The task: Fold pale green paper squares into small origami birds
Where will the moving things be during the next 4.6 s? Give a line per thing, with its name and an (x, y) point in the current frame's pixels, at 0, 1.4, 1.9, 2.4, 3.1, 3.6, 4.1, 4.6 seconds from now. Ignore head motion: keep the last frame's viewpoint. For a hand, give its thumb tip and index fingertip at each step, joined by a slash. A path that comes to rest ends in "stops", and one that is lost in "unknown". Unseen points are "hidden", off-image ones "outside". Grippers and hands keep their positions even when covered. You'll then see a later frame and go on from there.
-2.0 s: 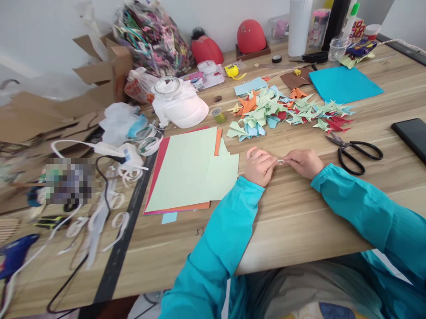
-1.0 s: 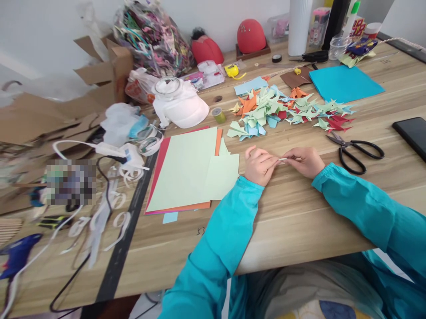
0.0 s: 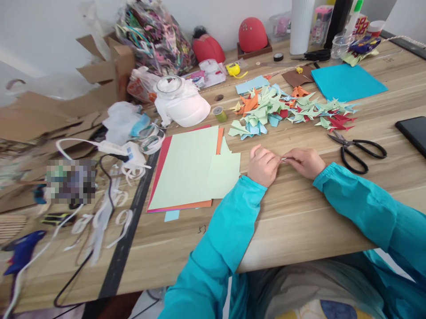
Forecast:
pale green folded origami paper: (284, 159) (283, 159) (282, 159) (280, 158) (281, 161) (280, 162) stops

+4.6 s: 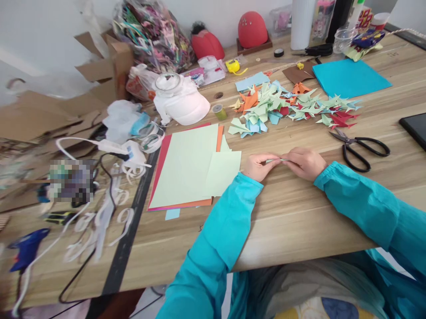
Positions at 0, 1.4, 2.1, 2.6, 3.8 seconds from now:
right hand: (284, 162)/(280, 160) (286, 160)/(281, 162) (286, 161)/(282, 162) (285, 163)/(284, 168) (286, 165)/(283, 169)

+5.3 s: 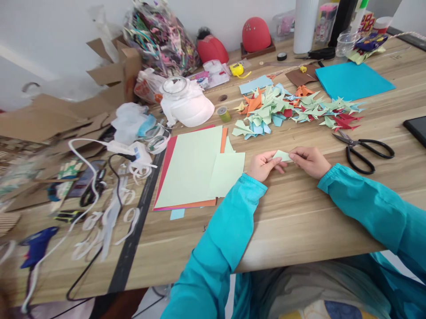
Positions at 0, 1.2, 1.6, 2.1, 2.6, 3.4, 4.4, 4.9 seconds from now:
left hand: (284, 158)/(286, 156) (286, 165)/(284, 158) (287, 164)/(284, 159) (286, 162)/(287, 166) (283, 160)/(285, 159) stops
right hand: (289, 155)/(290, 162) (287, 165)/(285, 169) (287, 164)/(284, 168) (287, 164)/(285, 169) (286, 163)/(284, 164) (288, 161)/(284, 162) (287, 161)/(287, 162) (288, 160)/(287, 159)

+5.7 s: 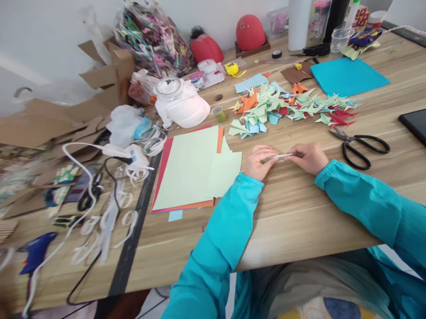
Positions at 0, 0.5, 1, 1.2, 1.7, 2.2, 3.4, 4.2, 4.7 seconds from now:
pale green folded origami paper: (280, 157) (279, 157) (276, 157) (280, 157) (281, 156) (281, 158) (285, 150) stops
left hand: (280, 158)/(281, 156) (279, 158)/(280, 156) (282, 159)/(280, 154) (280, 159)/(281, 159) (279, 155)/(282, 151) (281, 155)/(277, 139) (285, 159)/(284, 154) (284, 158)/(282, 157) (283, 158)/(283, 158)
right hand: (283, 158)/(286, 157) (284, 156)/(288, 159) (285, 156)/(285, 159) (282, 160)/(282, 159) (289, 147)/(289, 143) (285, 155)/(276, 152) (285, 158)/(283, 152) (284, 158)/(283, 156) (284, 157)/(282, 151)

